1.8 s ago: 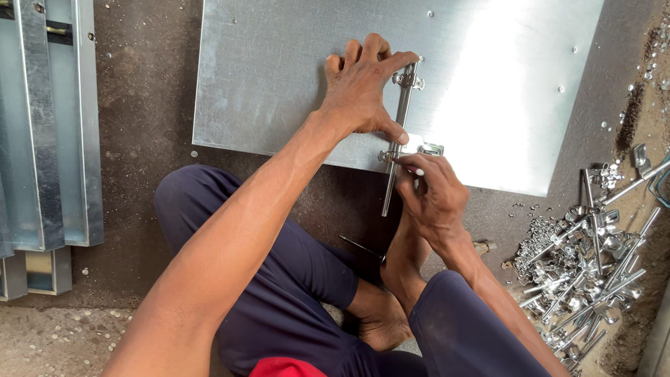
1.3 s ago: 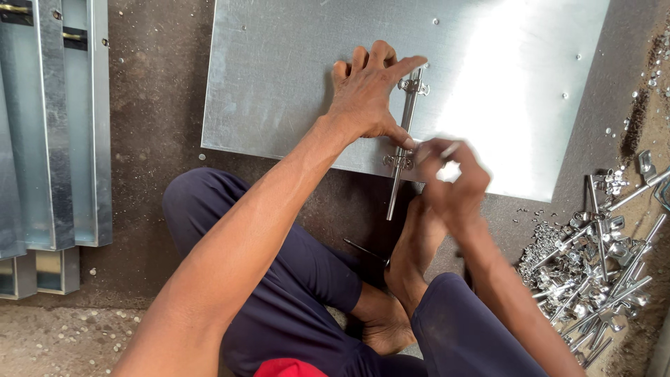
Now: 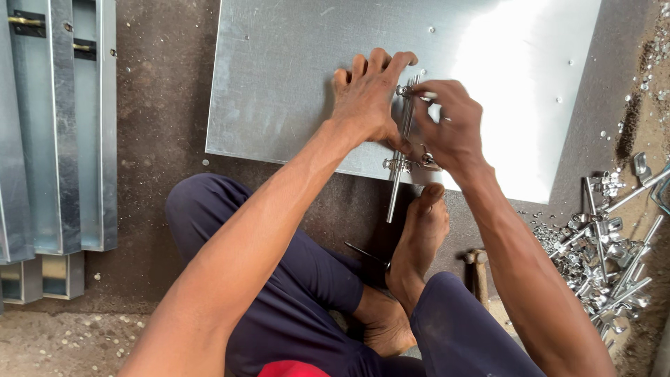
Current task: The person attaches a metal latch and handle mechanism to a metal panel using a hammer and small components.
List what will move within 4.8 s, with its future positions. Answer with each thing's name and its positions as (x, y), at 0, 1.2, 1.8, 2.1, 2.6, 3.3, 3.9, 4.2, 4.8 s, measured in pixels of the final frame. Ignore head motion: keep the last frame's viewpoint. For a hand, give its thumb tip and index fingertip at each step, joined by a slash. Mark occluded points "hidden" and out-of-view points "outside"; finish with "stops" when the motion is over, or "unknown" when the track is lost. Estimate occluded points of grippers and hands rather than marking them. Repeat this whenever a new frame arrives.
galvanized metal panel: (401, 75) (401, 75) (401, 75) (401, 75) (401, 75) (423, 52) (466, 51) (452, 61) (446, 65)
latch rod with hasp handle: (402, 147) (415, 147) (417, 148) (421, 146) (408, 171) (405, 231) stops
red marking pen: (424, 96) (458, 171) (460, 161) (456, 157) (460, 186) (465, 221) stops
small metal latch catch: hidden (432, 154) (432, 157) (433, 153) (490, 206) stops
small metal guide bracket: (409, 92) (419, 85) (419, 85) (419, 85) (433, 100) hidden hidden hidden hidden
small metal guide bracket: (398, 164) hidden hidden hidden hidden (409, 203) stops
left hand: (409, 156)/(415, 60) (428, 173)/(432, 151) (423, 171)/(428, 153) (426, 165)/(431, 150) (416, 137)/(435, 92) (335, 161)/(339, 163) (346, 145)/(348, 158) (347, 171)/(344, 177) (365, 219)/(359, 203)
right hand: (422, 99)/(425, 86) (454, 174)/(459, 165) (458, 164)/(462, 156) (458, 161)/(462, 154) (450, 170)/(462, 155) (547, 193)/(529, 192) (604, 207)/(588, 232) (547, 209)/(536, 221) (523, 228)/(514, 230)

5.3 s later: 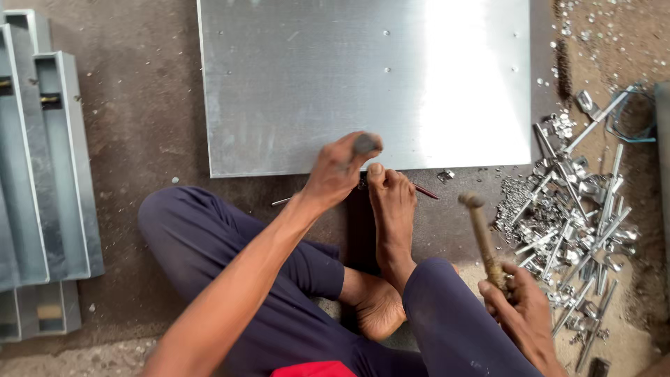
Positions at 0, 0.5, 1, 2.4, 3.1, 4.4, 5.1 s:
wooden-handled hammer: (487, 246) (491, 201) (452, 202) (467, 201) (564, 203) (491, 195) (576, 104)
flat-headed steel punch: (361, 150) (379, 150) (385, 150) (399, 143) (430, 128) (444, 145) (241, 89)
left hand: (375, 148)/(375, 145) (384, 153)/(380, 148) (384, 151)/(382, 147) (398, 143)/(400, 141) (432, 136)/(428, 127) (436, 149)/(440, 138) (247, 90)/(242, 81)
right hand: (489, 276)/(494, 266) (498, 257)/(490, 238) (476, 243)/(473, 227) (481, 252)/(475, 242) (527, 254)/(513, 243) (512, 243)/(512, 231) (538, 144)/(551, 164)

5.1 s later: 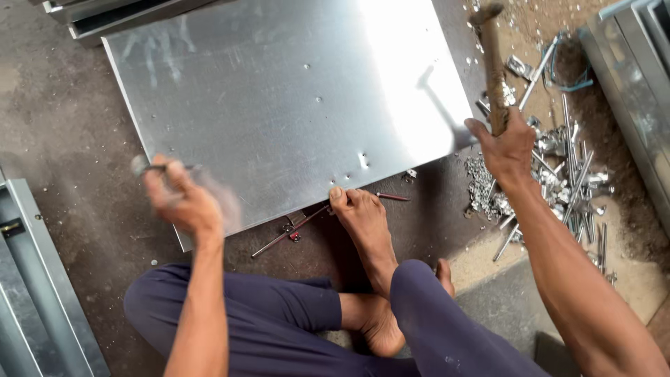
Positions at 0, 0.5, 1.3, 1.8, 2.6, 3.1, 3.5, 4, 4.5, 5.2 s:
galvanized metal panel: (293, 103) (304, 101) (288, 124) (270, 125) (270, 125) (270, 125) (270, 125) (270, 125) (288, 119) (270, 102)
latch rod with hasp handle: (293, 228) (293, 228) (293, 228) (293, 228) (293, 228) (293, 228) (293, 228) (293, 228) (293, 228) (287, 241)
wooden-handled hammer: (493, 73) (462, 177) (453, 129) (306, 181) (334, 137) (333, 150) (335, 164) (401, 245) (413, 263) (413, 263)
flat-headed steel punch: (162, 168) (376, 158) (140, 206) (245, 122) (290, 126) (318, 122) (321, 123) (283, 158) (328, 289) (328, 289)
left hand: (172, 165)/(169, 156) (370, 155)/(374, 154) (141, 196)/(147, 197) (261, 122)/(263, 115) (300, 134)/(299, 128) (325, 132)/(322, 121) (317, 130)/(319, 119) (293, 164)/(296, 169) (281, 245)/(277, 226) (301, 244)/(281, 225)
right hand: (475, 120)/(495, 134) (475, 232)/(478, 213) (467, 173)/(488, 180) (367, 208)/(372, 186) (405, 189)/(400, 173) (403, 193)/(404, 179) (410, 196)/(405, 188) (449, 276)/(444, 254) (414, 190)/(413, 179) (464, 158)/(473, 148)

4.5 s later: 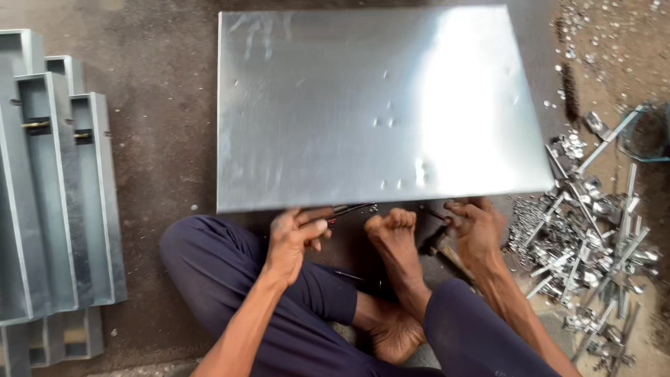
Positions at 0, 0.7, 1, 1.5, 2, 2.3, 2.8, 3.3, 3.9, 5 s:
galvanized metal panel: (375, 103) (366, 81) stops
latch rod with hasp handle: (345, 210) (334, 218) (344, 226) (339, 194) (326, 192) stops
small metal guide bracket: hidden hidden (337, 238) (307, 225) (273, 211) (345, 215) (400, 178) (399, 187) (401, 201) (404, 167)
left hand: (324, 221)/(319, 204) (338, 227)/(323, 204) (341, 244)/(334, 221) (330, 221)/(329, 201) (271, 235)/(276, 212) (346, 231)/(340, 213) (396, 195)/(398, 182) (396, 203)/(397, 190) (390, 216)/(390, 205) (387, 164)/(394, 160)
right hand: (457, 205)/(456, 194) (508, 188)/(519, 181) (513, 189)/(517, 191) (530, 188)/(531, 184) (530, 186)/(532, 183) (524, 182)/(526, 181) (412, 201)/(417, 193) (405, 204)/(410, 195) (414, 202)/(412, 195) (416, 166)/(411, 147)

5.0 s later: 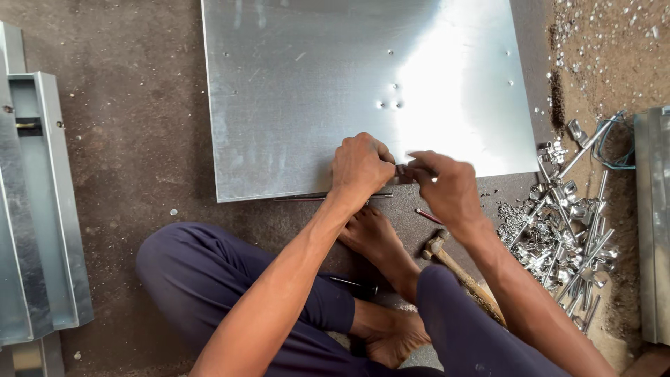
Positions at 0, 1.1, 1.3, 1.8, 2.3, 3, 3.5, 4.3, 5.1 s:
galvanized metal panel: (368, 82) (623, 19) (605, 24) (433, 82) (375, 59) (373, 39) (324, 75) (325, 73) (334, 82)
wooden-handled hammer: (464, 280) (464, 280) (464, 280) (464, 280) (464, 280) (464, 280) (464, 280) (464, 280) (440, 241)
left hand: (383, 167)/(390, 163) (427, 179)/(450, 190) (431, 157)/(455, 173) (308, 170)/(315, 169) (384, 155)/(380, 170) (390, 109)/(387, 110) (348, 189)/(349, 183) (352, 188)/(348, 177) (357, 194)/(349, 178)
right hand: (414, 171)/(410, 152) (612, 138)/(642, 122) (610, 126)/(629, 128) (458, 167)/(442, 166) (439, 173)/(403, 159) (368, 141)/(381, 137) (439, 173)/(439, 170) (436, 172)/(434, 172) (429, 260)/(426, 255)

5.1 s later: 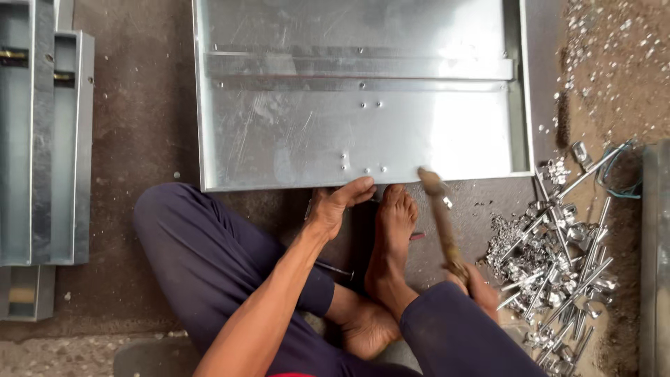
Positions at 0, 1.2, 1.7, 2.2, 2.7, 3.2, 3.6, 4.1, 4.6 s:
galvanized metal panel: (361, 71) (364, 67) (374, 68) (395, 44) (388, 45) (405, 44) (412, 50) stops
wooden-handled hammer: (445, 230) (437, 205) (489, 130) (533, 94) (500, 115) (438, 177) (590, 192) (438, 220) (478, 258)
left hand: (369, 184)/(363, 169) (364, 180)/(353, 159) (362, 169)/(367, 168) (392, 150)/(374, 168) (390, 161)/(372, 172) (389, 156)/(373, 137) (382, 160)/(364, 137) (383, 163)/(367, 145) (424, 204)/(417, 204)
right hand: (431, 260)/(429, 256) (442, 244)/(443, 254) (448, 191)/(463, 199) (467, 148)/(481, 149) (466, 173)/(473, 182) (446, 227)/(439, 234) (457, 237)/(450, 247) (380, 202)/(384, 196) (477, 292)/(489, 290)

